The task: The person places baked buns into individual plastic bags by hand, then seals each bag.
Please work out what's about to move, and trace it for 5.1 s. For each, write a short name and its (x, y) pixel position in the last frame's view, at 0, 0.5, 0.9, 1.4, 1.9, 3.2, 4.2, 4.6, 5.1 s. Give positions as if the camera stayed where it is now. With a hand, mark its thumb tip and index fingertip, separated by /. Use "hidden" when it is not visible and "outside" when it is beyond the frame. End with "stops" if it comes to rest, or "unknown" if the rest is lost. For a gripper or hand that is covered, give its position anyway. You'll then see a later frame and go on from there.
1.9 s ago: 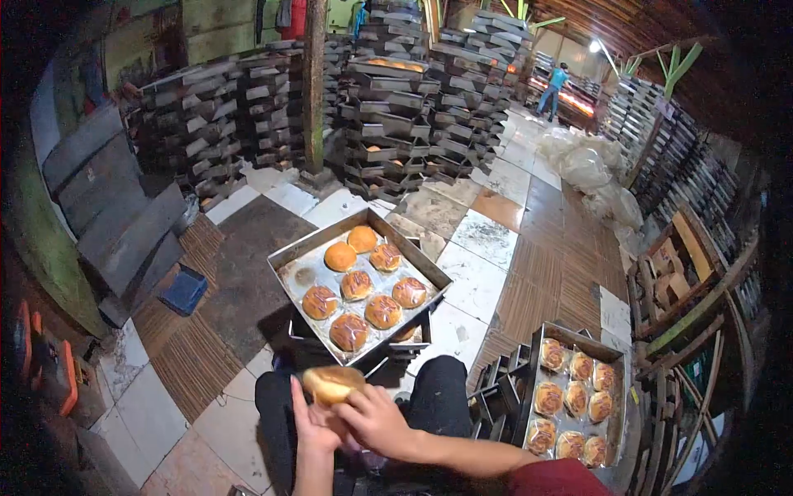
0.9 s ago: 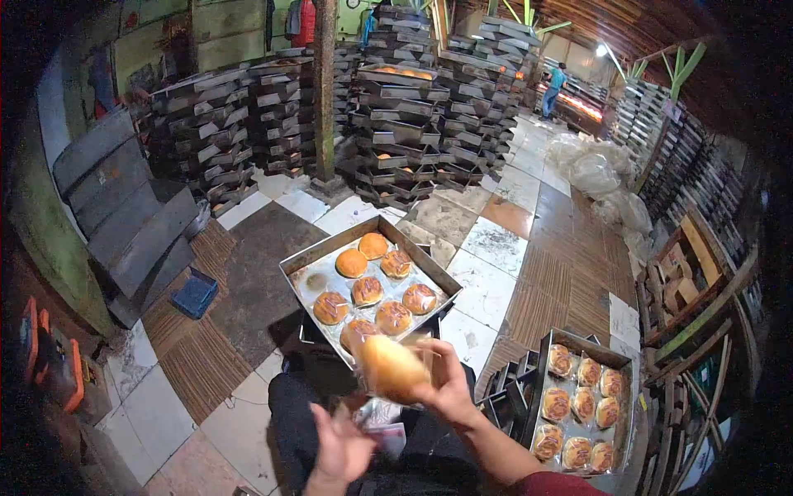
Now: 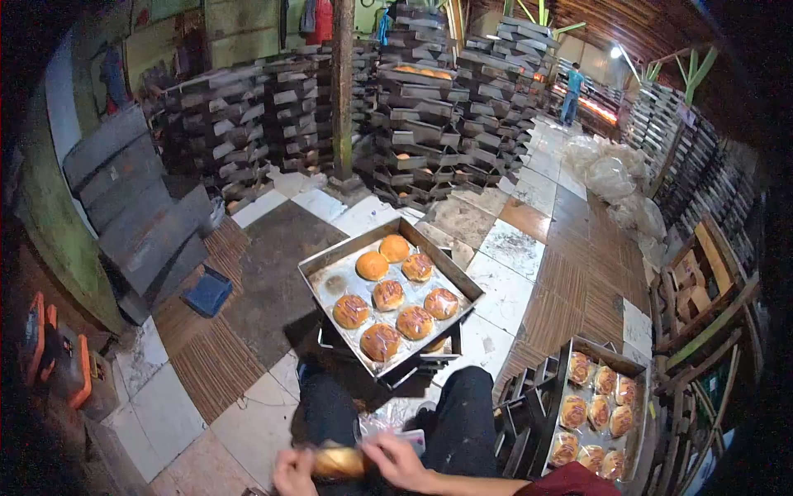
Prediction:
golden baked bun: (337, 463) (328, 435) (346, 328) (334, 278) stops
golden baked bun: (372, 265) (372, 265) (372, 265) (372, 265) (372, 265) (372, 265) (382, 336) (356, 408) (348, 393)
clear printed plastic bag: (337, 460) (328, 434) (343, 335) (334, 278) stops
clear printed plastic bag: hidden hidden hidden hidden hidden (300, 342) (363, 377) (365, 407) (356, 394)
stack of plastic bags: (406, 443) (406, 443) (406, 443) (404, 447) (388, 449) (405, 450) stops
left hand: (307, 453)/(309, 457) (301, 448)/(306, 448) (260, 455)/(263, 443) (322, 451)/(327, 444) (327, 456)/(332, 452) (277, 358)/(288, 367) (327, 335)/(321, 331) (331, 363)/(315, 344) (306, 387)/(339, 365)
right hand: (364, 450)/(363, 448) (363, 430)/(367, 435) (328, 330)/(346, 297) (393, 469)/(375, 458) (386, 472)/(370, 457) (355, 237)/(347, 228) (377, 316)/(383, 309) (365, 446)/(368, 405) (352, 471)/(347, 403)

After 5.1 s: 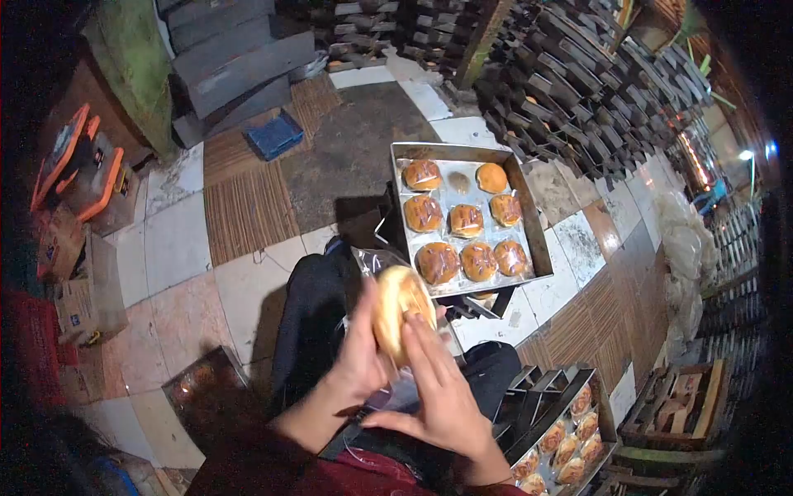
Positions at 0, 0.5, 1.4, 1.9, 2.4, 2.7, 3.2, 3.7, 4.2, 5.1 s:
golden baked bun: (404, 312) (380, 273) (393, 378) (382, 382) (365, 308) (363, 375) (456, 176) stops
clear printed plastic bag: (396, 310) (391, 286) (394, 381) (391, 392) (371, 310) (361, 374) (456, 176) stops
clear printed plastic bag: hidden hidden hidden hidden hidden hidden hidden hidden (380, 372) (342, 204)
stack of plastic bags: (394, 397) (394, 397) (394, 397) (394, 397) (394, 397) (394, 397) (394, 397) (397, 380) stops
left hand: (374, 293)/(417, 279) (309, 240)/(366, 232) (377, 440)/(397, 441) (342, 350)/(335, 344) (325, 293)/(325, 300) (325, 357)/(337, 361) (305, 353)/(314, 342) (369, 382)/(383, 381) (336, 328)/(376, 335) (338, 219)/(350, 237)
right hand: (373, 415)/(412, 334) (404, 361)/(410, 345) (405, 343)/(405, 333) (395, 352)/(395, 349) (419, 302)/(415, 321) (363, 391)/(391, 361) (427, 330)/(440, 311) (391, 399)/(401, 392) (419, 406)/(410, 402) (497, 162)/(503, 179)

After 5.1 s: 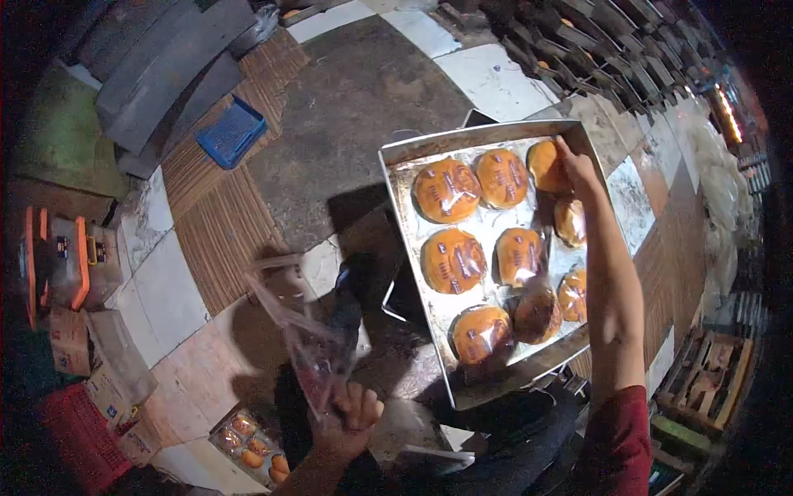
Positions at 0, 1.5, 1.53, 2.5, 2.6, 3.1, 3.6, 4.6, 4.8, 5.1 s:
golden baked bun: (548, 165) (535, 462) (532, 466) (444, 463) (426, 447) (413, 386) (335, 344) (407, 434) (403, 427) (406, 443)
clear printed plastic bag: (310, 341) (403, 381) (404, 382) (428, 363) (425, 372) (412, 313) (358, 301) (410, 403) (406, 402) (408, 428)
left hand: (311, 384)/(339, 408) outside outside outside outside unknown
right hand: (558, 139)/(564, 161) outside outside outside outside outside outside outside outside outside

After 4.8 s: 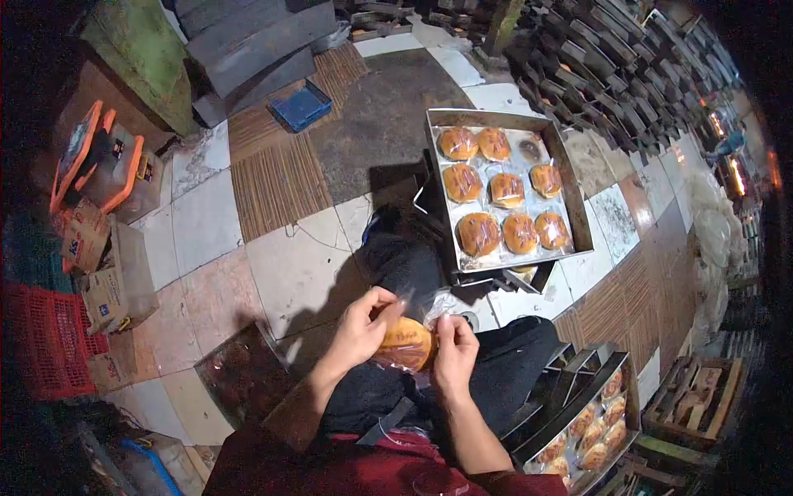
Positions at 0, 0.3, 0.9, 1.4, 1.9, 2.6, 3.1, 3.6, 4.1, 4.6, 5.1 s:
golden baked bun: (457, 143) (457, 143) (457, 143) (457, 143) (457, 143) (614, 358) (588, 404) (598, 402) (612, 405) stops
golden baked bun: (493, 144) (493, 144) (493, 144) (493, 144) (493, 144) (642, 347) (613, 399) (619, 402) (628, 402) stops
golden baked bun: (404, 343) (406, 352) (401, 344) (529, 146) (529, 146) (668, 331) (638, 389) (643, 399) stops
square metal baking tray: (508, 188) (508, 188) (508, 188) (508, 188) (519, 193) (626, 396) (599, 434) (602, 438) (617, 435) stops
clear printed plastic bag: (457, 143) (457, 143) (457, 143) (457, 143) (457, 143) (614, 358) (588, 404) (598, 402) (612, 405) stops
clear printed plastic bag: (493, 144) (493, 144) (493, 144) (493, 144) (493, 144) (642, 347) (613, 399) (619, 402) (628, 402) stops
clear printed plastic bag: (406, 335) (406, 352) (402, 348) (529, 145) (529, 145) (668, 331) (638, 389) (643, 399) stops
left hand: (399, 309)/(394, 312) (404, 346)/(396, 344) (366, 341)/(371, 356) (352, 327)/(357, 317) (414, 347)/(412, 335) (406, 343)/(405, 335) (402, 337)/(399, 329) (397, 331)/(394, 323) (431, 329)/(430, 323) (414, 319)/(411, 312) (403, 294)/(441, 332)
right hand: (445, 324)/(437, 331) (442, 354)/(443, 359) (423, 369)/(434, 356) (605, 216)/(619, 219) (500, 258)/(489, 255) outside/(575, 491) outside outside (519, 399)/(525, 391) (428, 378)/(428, 365) (466, 362)/(461, 346)

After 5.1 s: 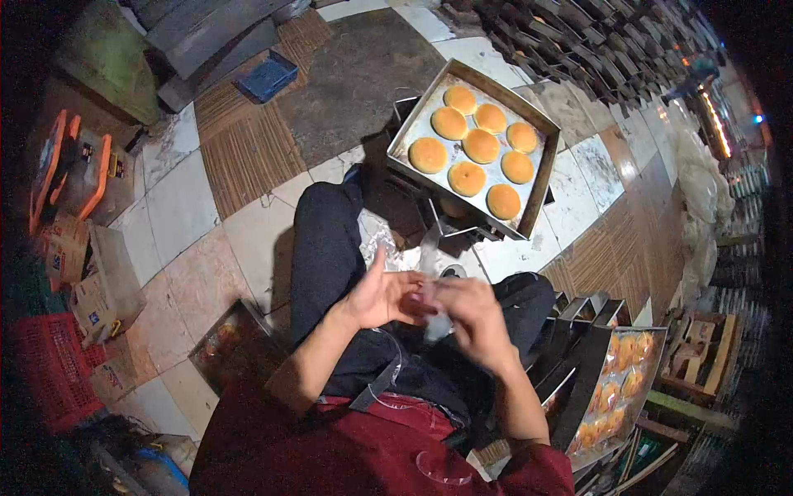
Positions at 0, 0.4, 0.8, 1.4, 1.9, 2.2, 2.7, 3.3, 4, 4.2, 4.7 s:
golden baked bun: (466, 177) (466, 177) (466, 177) (490, 164) (478, 287) (528, 290) (408, 233) (370, 214) (516, 263) (485, 284) (401, 307)
clear printed plastic bag: (429, 291) (430, 309) (368, 225) (407, 243) (450, 295) (502, 300) (411, 239) (389, 220) (512, 258) (484, 285) (413, 299)
left hand: (383, 244)/(428, 282) (386, 269)/(407, 254) (330, 198)/(366, 210) (367, 206)/(389, 220) (429, 249)/(414, 219) (467, 322)/(459, 260) (366, 203)/(411, 212) (305, 214)/(339, 177) (451, 389)/(482, 364) outside (371, 277)/(364, 278)
right hand: (458, 312)/(451, 294) (489, 289)/(503, 289) (485, 152)/(490, 160) (512, 141)/(491, 138) (480, 325)/(489, 291) (506, 394)/(540, 291) (381, 381)/(378, 372) (431, 333)/(428, 303) (529, 340)/(557, 233) (521, 281)/(506, 242) (416, 287)/(410, 292)

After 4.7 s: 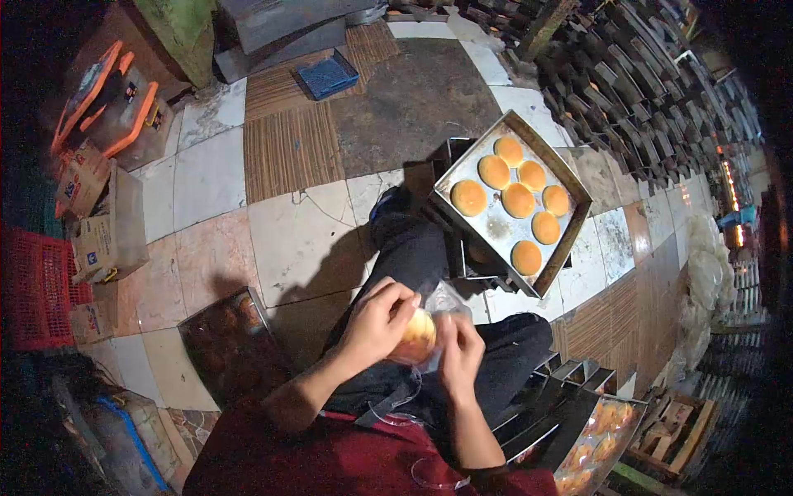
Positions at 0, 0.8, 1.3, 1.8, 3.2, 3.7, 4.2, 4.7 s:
golden baked bun: (413, 336) (385, 376) (373, 359) (499, 218) stops
golden baked bun: (525, 257) (525, 257) (525, 257) (525, 257) (525, 257) (523, 258) (531, 268) (492, 333)
clear printed plastic bag: (421, 330) (385, 355) (372, 355) (499, 218) stops
clear printed plastic bag: hidden hidden hidden hidden (460, 306) (443, 240) (472, 289) (505, 318)
left hand: (412, 307)/(405, 306) (400, 318)/(384, 288) (354, 336)/(350, 321) (351, 319)/(355, 300) (424, 295)/(440, 294) (384, 236)/(412, 250) (449, 269)/(443, 264) (458, 274)/(464, 238)
right hand: (447, 324)/(439, 327) (457, 334)/(456, 340) (380, 393)/(394, 360) (448, 339)/(451, 325) (511, 336)/(502, 317) (531, 245)/(536, 257) (552, 256)/(542, 246) (414, 427)/(466, 363)

